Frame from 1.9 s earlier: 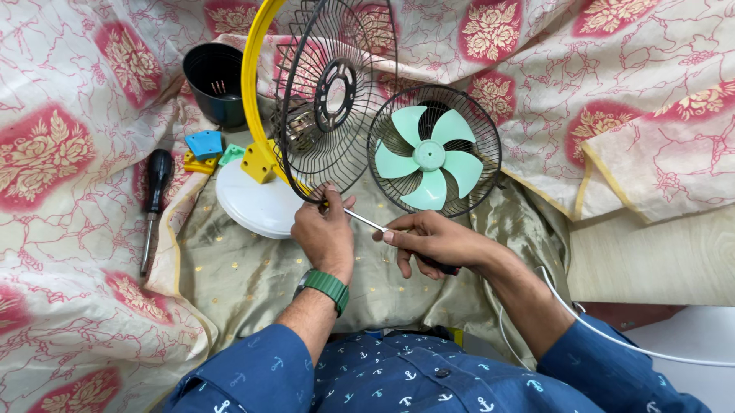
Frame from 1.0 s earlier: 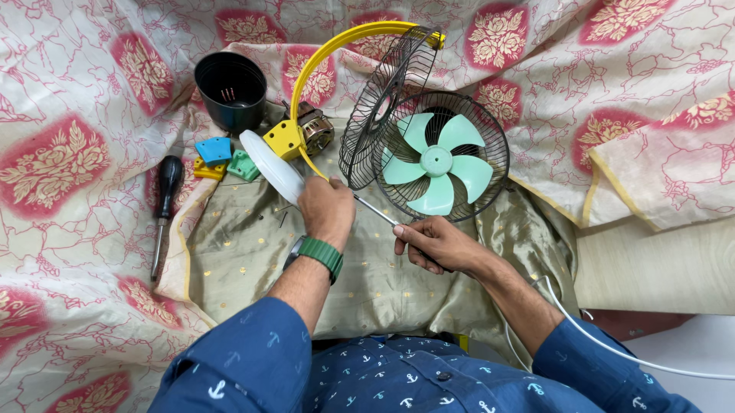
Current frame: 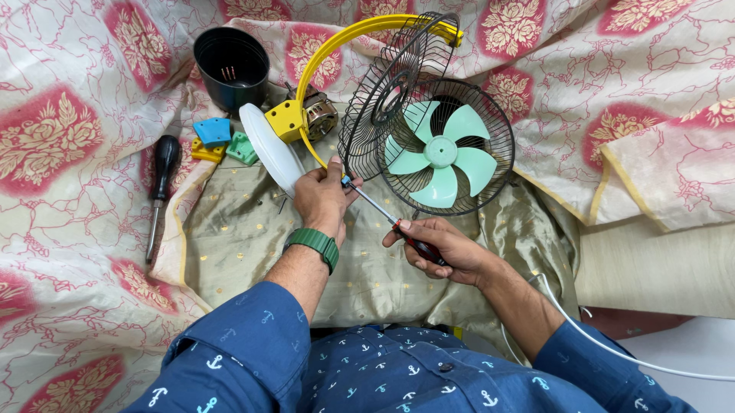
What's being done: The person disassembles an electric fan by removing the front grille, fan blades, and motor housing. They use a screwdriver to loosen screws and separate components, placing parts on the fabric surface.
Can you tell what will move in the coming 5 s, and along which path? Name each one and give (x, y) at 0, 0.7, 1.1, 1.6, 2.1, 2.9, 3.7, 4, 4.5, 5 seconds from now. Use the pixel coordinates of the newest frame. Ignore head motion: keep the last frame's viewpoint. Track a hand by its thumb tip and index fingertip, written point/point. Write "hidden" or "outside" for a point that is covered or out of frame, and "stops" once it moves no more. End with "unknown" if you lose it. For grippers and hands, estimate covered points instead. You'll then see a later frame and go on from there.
red and black handled screwdriver: (401, 228) (408, 225) (406, 217) (404, 215) (402, 210) (408, 206) stops
yellow fan frame with white base and black rear grille: (355, 115) (355, 109) (353, 106) (354, 104) (354, 104) (353, 104) (351, 103) stops
right hand: (405, 222)/(389, 244) (407, 212)/(398, 242) (415, 208)/(398, 235) (412, 209)/(397, 234) (407, 222)/(411, 210) (421, 201)/(400, 225) (419, 200)/(403, 225) (422, 199)/(406, 222) (406, 213)/(407, 200) (424, 196)/(403, 222)

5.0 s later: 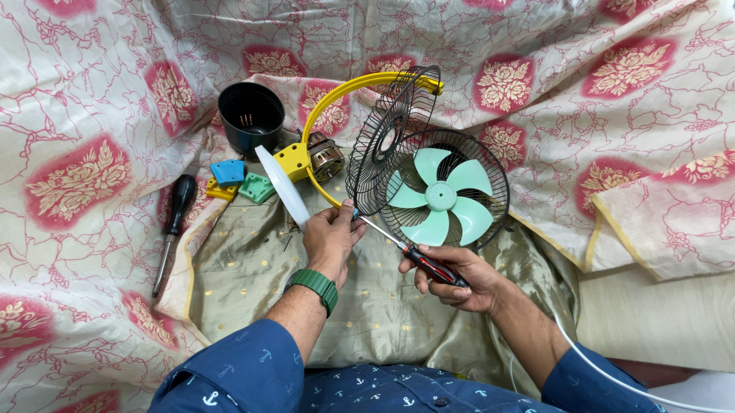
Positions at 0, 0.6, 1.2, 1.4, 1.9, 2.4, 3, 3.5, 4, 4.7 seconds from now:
right hand: (426, 245)/(405, 269) (412, 261)/(413, 251) (418, 249)/(402, 266) (414, 260)/(411, 247) (423, 247)/(405, 270) (416, 263)/(418, 239) (428, 247)/(407, 268) (419, 258)/(419, 242) (424, 243)/(411, 269) (420, 250)/(412, 262)

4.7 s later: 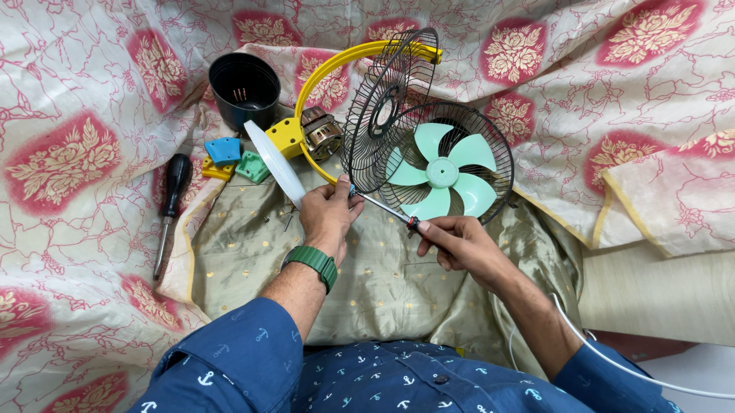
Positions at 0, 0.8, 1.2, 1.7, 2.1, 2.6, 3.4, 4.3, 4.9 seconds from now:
right hand: (423, 225)/(415, 237) (421, 238)/(422, 225) (424, 224)/(409, 249) (425, 230)/(420, 225) (426, 222)/(412, 247) (425, 230)/(419, 227) (425, 236)/(423, 222) (428, 237)/(426, 222) (434, 228)/(425, 235)

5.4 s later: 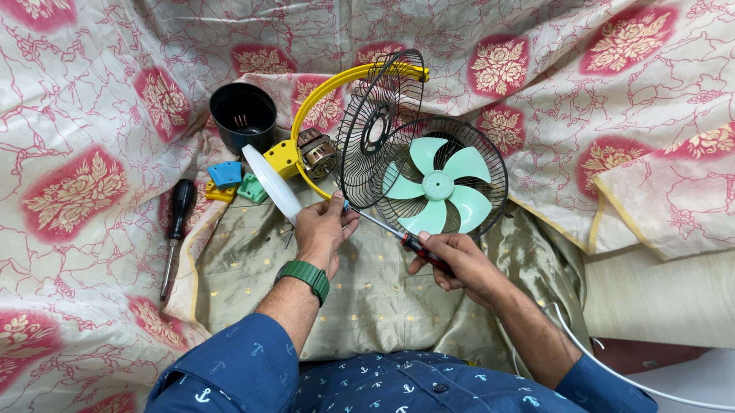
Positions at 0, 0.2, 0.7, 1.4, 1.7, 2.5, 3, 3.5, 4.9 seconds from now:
left hand: (338, 195)/(345, 205) (339, 193)/(346, 205) (338, 193)/(345, 205) (338, 192)/(346, 204) (338, 191)/(346, 203) (338, 193)/(346, 204) (329, 191)/(343, 203) (356, 200)/(361, 210) (354, 201)/(358, 205)
right hand: (424, 235)/(417, 256) (421, 241)/(408, 256) (423, 235)/(413, 249) (420, 246)/(420, 231) (425, 236)/(412, 244) (421, 235)/(410, 248) (417, 249)/(418, 230) (423, 239)/(411, 235) (418, 250)/(417, 224)

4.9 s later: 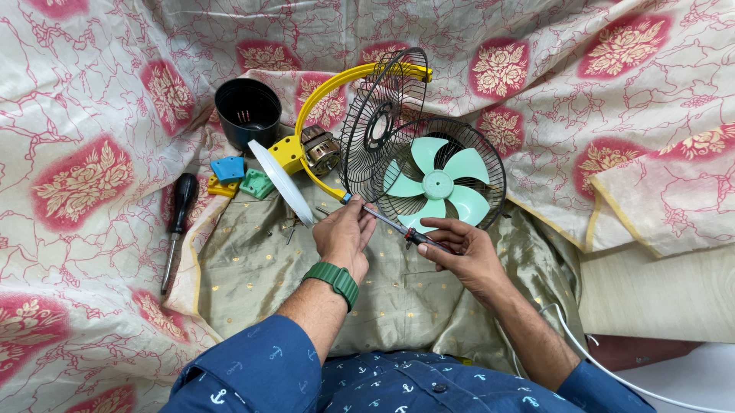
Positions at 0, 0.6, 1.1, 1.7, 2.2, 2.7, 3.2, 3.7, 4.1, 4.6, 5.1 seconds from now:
right hand: (422, 249)/(421, 223) (427, 243)/(421, 221) (426, 240)/(415, 229) (424, 249)/(421, 221) (428, 237)/(410, 232) (421, 252)/(419, 223) (421, 252)/(418, 224) (422, 245)/(408, 232) (415, 253)/(411, 226) (421, 246)/(413, 226) (431, 241)/(410, 236)

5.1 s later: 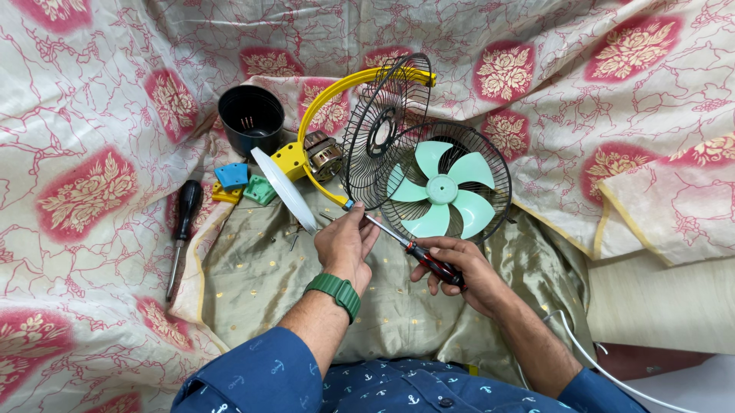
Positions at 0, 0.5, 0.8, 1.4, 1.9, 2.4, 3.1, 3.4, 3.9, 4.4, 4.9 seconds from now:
right hand: (435, 249)/(414, 243) (424, 262)/(420, 232) (426, 250)/(409, 243) (421, 267)/(422, 238) (424, 262)/(421, 237) (429, 246)/(410, 241) (432, 243)/(411, 240) (424, 257)/(423, 224) (427, 240)/(409, 233) (420, 253)/(418, 223) (428, 249)/(424, 223)

